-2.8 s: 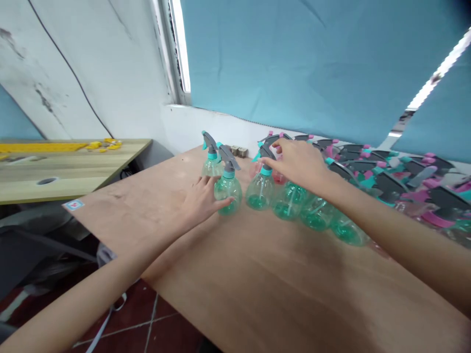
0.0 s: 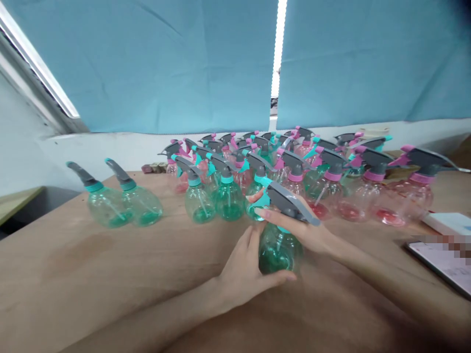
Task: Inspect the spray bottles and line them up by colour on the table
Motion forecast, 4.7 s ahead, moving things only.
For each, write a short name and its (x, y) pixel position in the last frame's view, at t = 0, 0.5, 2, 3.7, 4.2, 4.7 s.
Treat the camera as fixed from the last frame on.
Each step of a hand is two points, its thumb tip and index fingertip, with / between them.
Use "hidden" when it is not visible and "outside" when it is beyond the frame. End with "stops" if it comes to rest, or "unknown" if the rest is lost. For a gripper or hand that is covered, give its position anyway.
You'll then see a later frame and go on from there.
left hand: (297, 280)/(273, 222) (265, 283)/(257, 232) (261, 268)/(260, 241) stops

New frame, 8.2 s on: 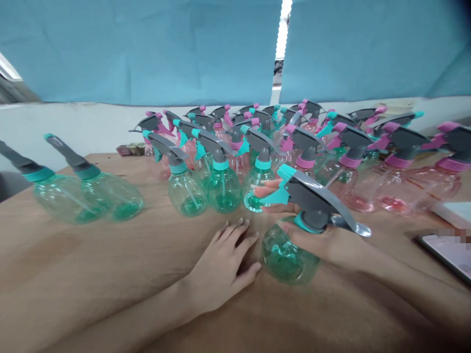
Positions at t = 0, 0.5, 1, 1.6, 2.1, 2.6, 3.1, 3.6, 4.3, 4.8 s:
right hand: (278, 222)/(257, 191) (278, 221)/(258, 200) (278, 221)/(268, 217) (282, 223)/(272, 223) (283, 223)/(276, 222) (285, 224)/(276, 214) (283, 226)/(267, 217) (282, 221)/(266, 223) (283, 220)/(272, 211) (283, 224)/(263, 200)

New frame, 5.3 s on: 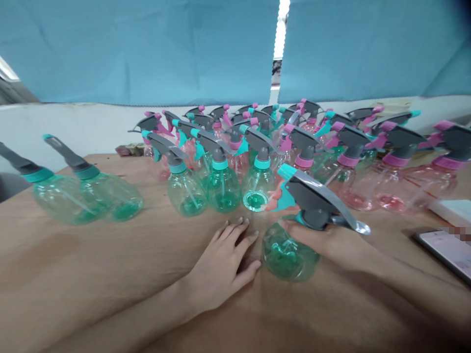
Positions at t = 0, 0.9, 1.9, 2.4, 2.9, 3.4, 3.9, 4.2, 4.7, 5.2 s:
green spray bottle with grey and teal trigger: (294, 240) (293, 237) (286, 230) (165, 235) (140, 209) (145, 197) (148, 194) (146, 192) (147, 188) (147, 188)
left hand: (257, 265)/(258, 236) (257, 263)/(259, 235) (252, 271)/(250, 245) (146, 287)/(157, 264) (119, 286)/(132, 267) (123, 267)/(133, 253) (123, 265)/(133, 251) (124, 254)/(131, 241) (126, 248)/(132, 234) (134, 270)/(147, 255)
right hand: (286, 220)/(280, 221) (271, 219)/(267, 184) (287, 228)/(294, 212) (138, 238)/(158, 212) (111, 205)/(131, 185) (122, 186)/(133, 177) (126, 183)/(137, 176) (131, 190)/(136, 171) (145, 199)/(146, 189) (167, 159)/(179, 146)

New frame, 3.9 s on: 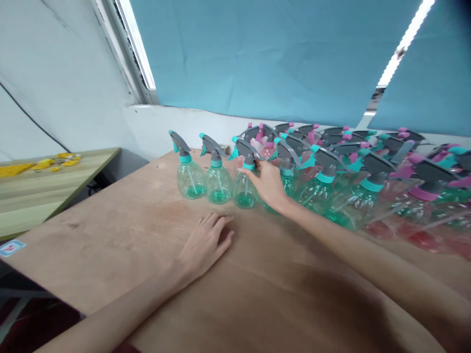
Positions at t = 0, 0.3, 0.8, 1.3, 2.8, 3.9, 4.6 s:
green spray bottle with grey and teal trigger: (285, 172) (285, 172) (285, 172) (285, 184) outside outside outside
left hand: (231, 232)/(234, 224) (229, 224)/(230, 216) (229, 220)/(230, 211) (246, 238)/(251, 230) outside/(413, 249) (369, 286)/(354, 242) (370, 283)/(354, 245)
right hand: (242, 169)/(245, 166) (243, 175)/(247, 161) (278, 184)/(275, 177) (279, 157)/(287, 148) (462, 246)/(435, 231) (452, 215)/(424, 217) (435, 216)/(409, 204)

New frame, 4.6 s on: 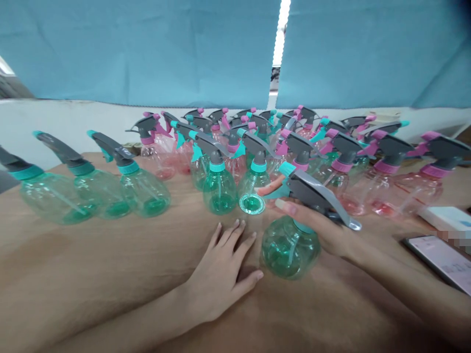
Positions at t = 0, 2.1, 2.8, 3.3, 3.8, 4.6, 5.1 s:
right hand: (277, 206)/(267, 195) (276, 206)/(266, 195) (284, 199)/(280, 208) (276, 204)/(269, 193) (275, 205)/(268, 186) (277, 206)/(269, 195) (280, 202)/(274, 202)

